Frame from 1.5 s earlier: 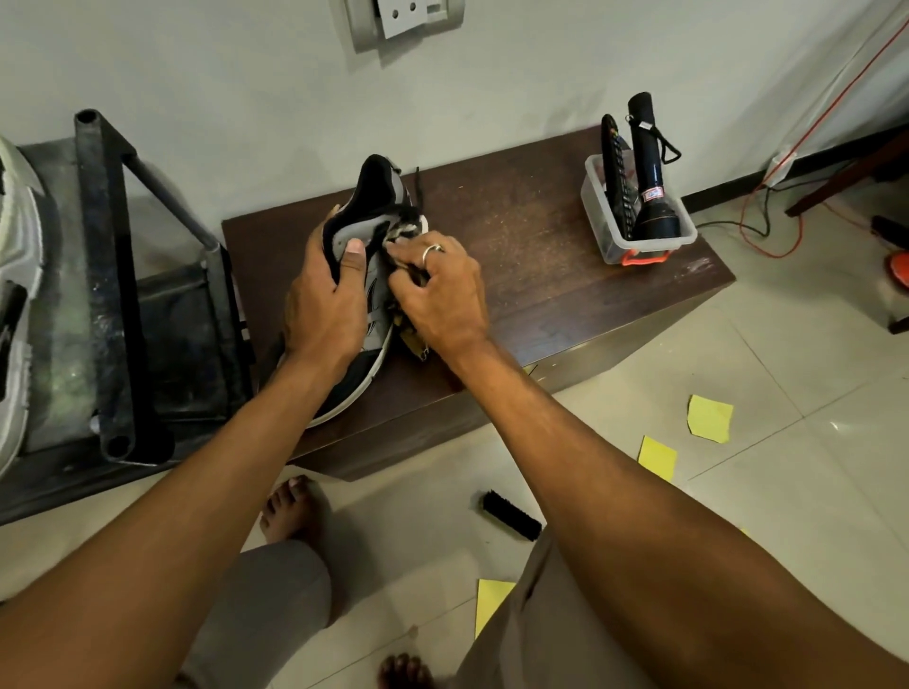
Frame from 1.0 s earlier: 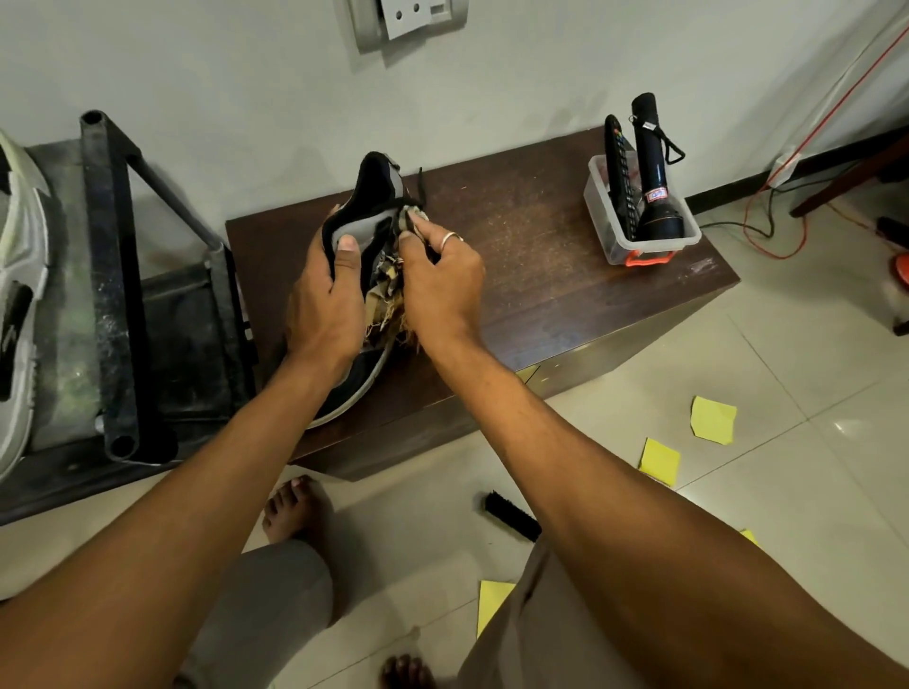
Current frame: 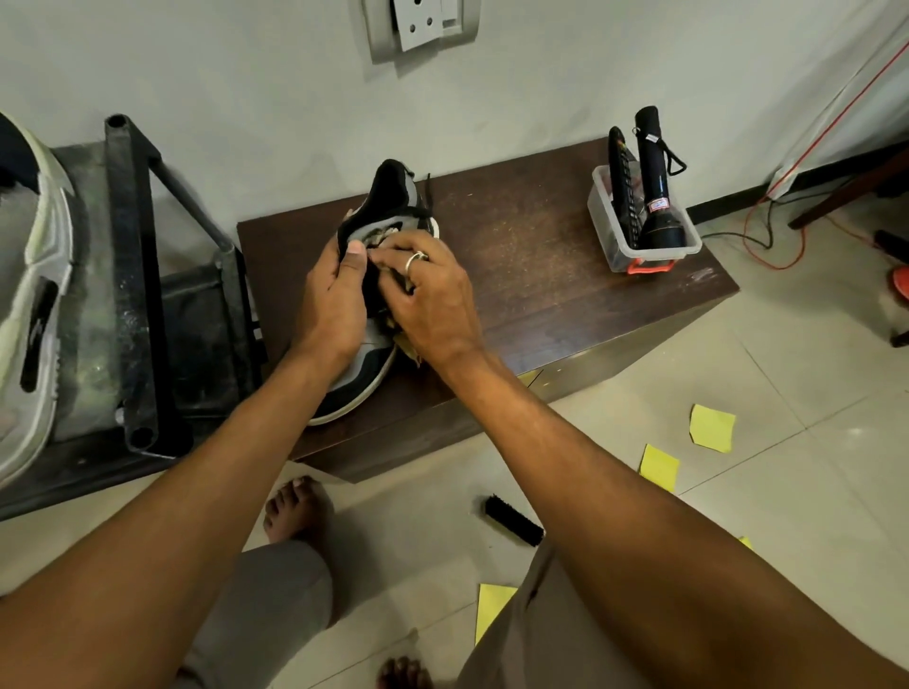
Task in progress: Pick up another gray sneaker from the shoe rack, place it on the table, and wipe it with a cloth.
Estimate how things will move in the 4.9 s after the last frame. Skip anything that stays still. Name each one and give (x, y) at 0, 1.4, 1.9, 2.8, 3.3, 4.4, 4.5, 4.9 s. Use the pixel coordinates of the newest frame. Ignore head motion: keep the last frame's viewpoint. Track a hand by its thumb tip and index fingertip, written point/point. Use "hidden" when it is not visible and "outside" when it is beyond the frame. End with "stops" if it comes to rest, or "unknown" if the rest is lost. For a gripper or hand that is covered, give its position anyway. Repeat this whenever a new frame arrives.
gray and black sneaker: (369, 288) (374, 288) (379, 288) (378, 289) (381, 291) (395, 296) stops
striped fringed cloth: (398, 315) (420, 306) (436, 329) (420, 290) (435, 313) (456, 330) (480, 299) (455, 281)
left hand: (354, 242)/(370, 224) (354, 240)/(369, 223) (353, 233)/(364, 220) (381, 264)/(363, 222) (381, 269)/(359, 217) (410, 225)/(368, 202) (433, 240)/(366, 194) (402, 285)/(383, 202)
right hand: (389, 267)/(383, 249) (422, 250)/(420, 234) (436, 268)/(430, 268) (432, 226)/(430, 207) (433, 254)/(417, 255) (451, 269)/(432, 273) (493, 245)/(474, 245) (466, 239)/(458, 217)

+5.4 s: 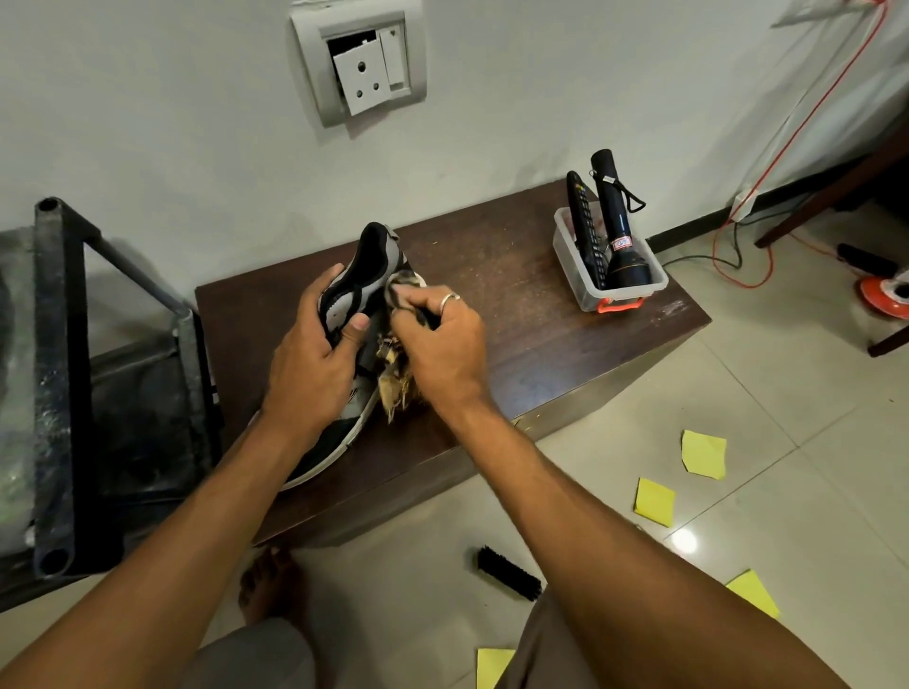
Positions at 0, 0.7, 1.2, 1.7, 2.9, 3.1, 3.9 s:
striped fringed cloth: (395, 362) (376, 377) (354, 379) (392, 374) (418, 348) (396, 357) (411, 380)
left hand: (361, 313)/(335, 266) (347, 301)/(330, 264) (336, 299)/(324, 262) (335, 297)/(325, 263) (348, 308)/(334, 265) stops
right hand: (402, 312)/(397, 293) (378, 316)/(367, 293) (360, 314)/(353, 284) (396, 316)/(380, 325) (428, 289)/(412, 285) (404, 313)/(401, 282) (415, 310)/(397, 325)

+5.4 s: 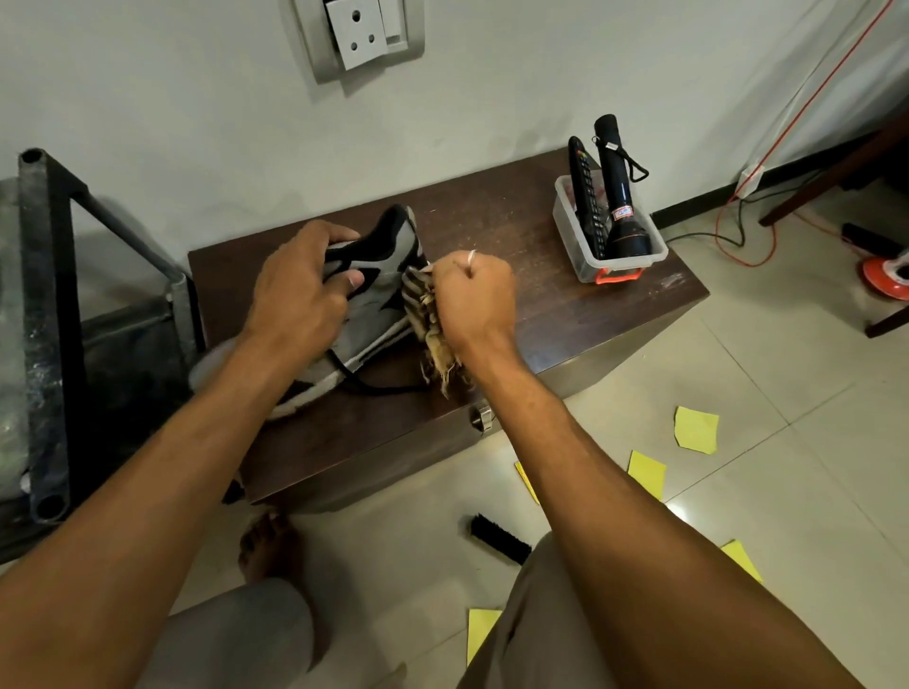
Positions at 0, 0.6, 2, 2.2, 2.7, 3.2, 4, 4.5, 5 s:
gray and black sneaker: (344, 315) (328, 304) (309, 326) (309, 328) (297, 327) (296, 328) (297, 329) (289, 331) (276, 329)
striped fringed cloth: (430, 330) (426, 342) (416, 363) (412, 372) (405, 358) (419, 356) (399, 400) (406, 393) (433, 419)
left hand: (354, 270)/(354, 235) (373, 244)/(364, 230) (350, 237)/(338, 268) (330, 234)/(326, 275) (337, 248)/(325, 276) (335, 258)/(232, 252) (302, 298)/(281, 248) (313, 280)/(281, 259) (337, 333)/(254, 300)
right hand: (452, 272)/(442, 296) (440, 280)/(421, 260) (423, 303)/(401, 295) (413, 304)/(389, 296) (408, 288)/(385, 290) (420, 303)/(397, 300) (385, 328)/(394, 360) (402, 338)/(395, 352) (441, 393)/(438, 353)

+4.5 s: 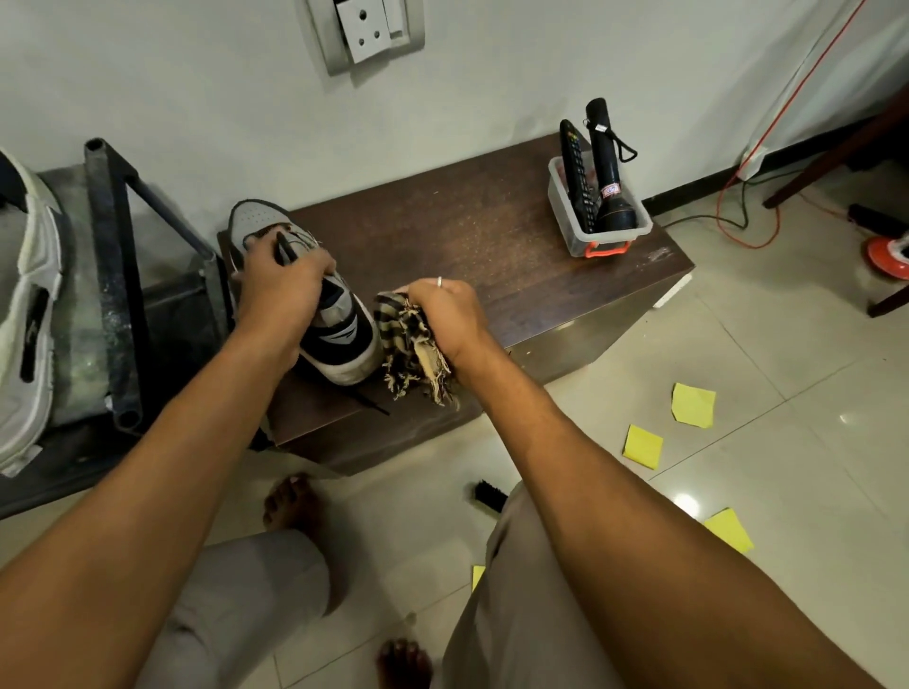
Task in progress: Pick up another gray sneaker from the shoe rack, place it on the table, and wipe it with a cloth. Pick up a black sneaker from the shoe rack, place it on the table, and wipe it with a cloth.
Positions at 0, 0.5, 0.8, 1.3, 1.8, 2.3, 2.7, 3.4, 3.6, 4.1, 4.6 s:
gray and black sneaker: (310, 296) (299, 291) (323, 348) (58, 538) hidden outside outside outside outside outside hidden
striped fringed cloth: (411, 348) (434, 368) (440, 404) (358, 554) hidden outside outside outside outside (340, 308) (468, 362)
black sneaker with orange accents: hidden hidden outside outside outside outside outside outside outside (195, 100) (391, 318)
left hand: (330, 249)/(302, 233) (351, 292)/(280, 265) (307, 361)/(248, 314) outside unknown
right hand: (407, 298)/(401, 314) (440, 344)/(438, 311) (447, 387)/(447, 344) (347, 464)/(286, 478) unknown

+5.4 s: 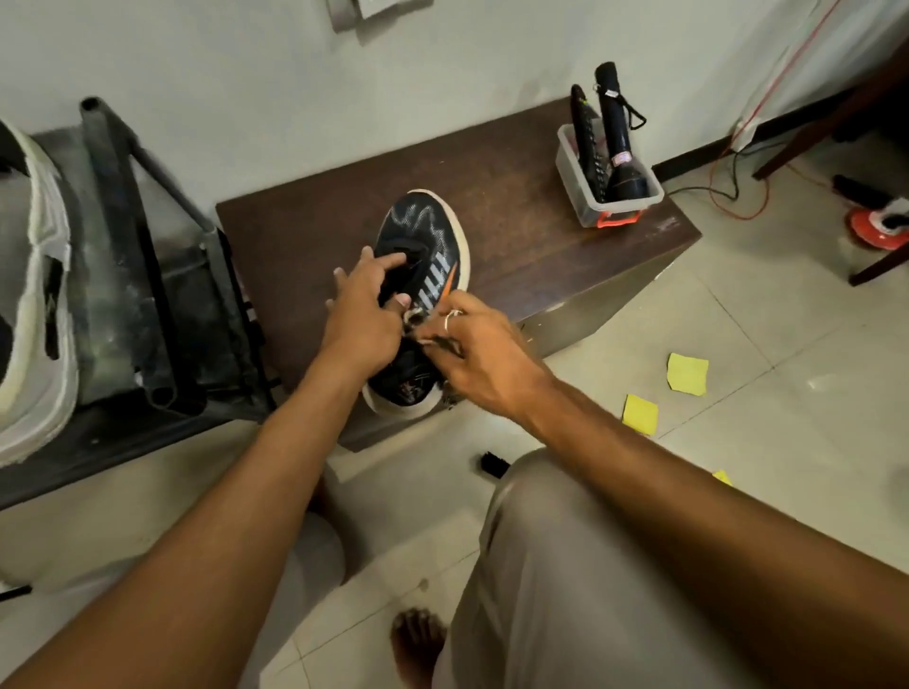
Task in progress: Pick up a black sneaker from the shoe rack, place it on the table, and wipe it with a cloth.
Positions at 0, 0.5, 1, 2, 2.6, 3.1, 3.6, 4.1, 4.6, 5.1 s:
striped fringed cloth: (430, 338) (456, 345) (464, 335) (468, 305) (474, 306) (460, 371) (463, 376) (455, 405) (437, 416) (447, 383)
right hand: (423, 348)/(407, 338) (430, 306)/(420, 307) (434, 295)/(438, 300) (449, 269)/(440, 258) (447, 274)/(437, 275) (429, 345)/(417, 350) (440, 335)/(429, 330) (436, 356)/(427, 350) (422, 372)/(411, 360) (430, 342)/(437, 349)

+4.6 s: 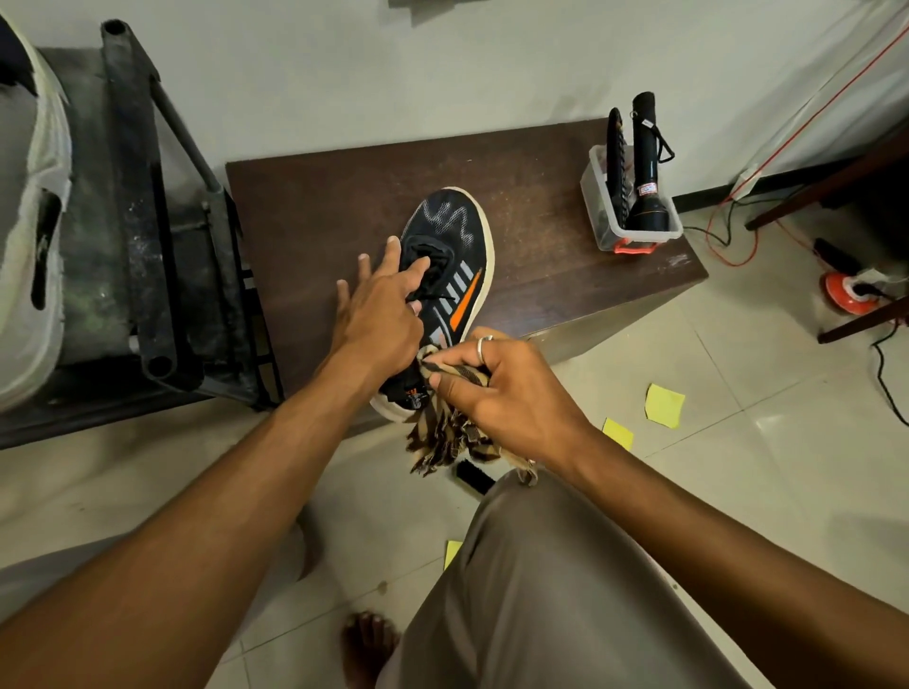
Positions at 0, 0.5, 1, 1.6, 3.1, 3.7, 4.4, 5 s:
striped fringed cloth: (445, 423) (454, 389) (473, 358) (473, 358) (467, 393) (474, 378) (491, 342) (491, 348)
left hand: (400, 300)/(418, 245) (405, 299)/(422, 246) (408, 301)/(422, 246) (408, 303)/(422, 246) (412, 306)/(423, 247) (412, 306)/(425, 251) (412, 310)/(427, 251) (414, 315)/(427, 251)
right hand: (435, 375)/(424, 361) (444, 344)/(449, 353) (447, 327)/(443, 326) (445, 344)/(429, 341) (441, 363)/(428, 362) (444, 356)/(432, 356) (464, 302)/(464, 300) (465, 317)/(455, 315)

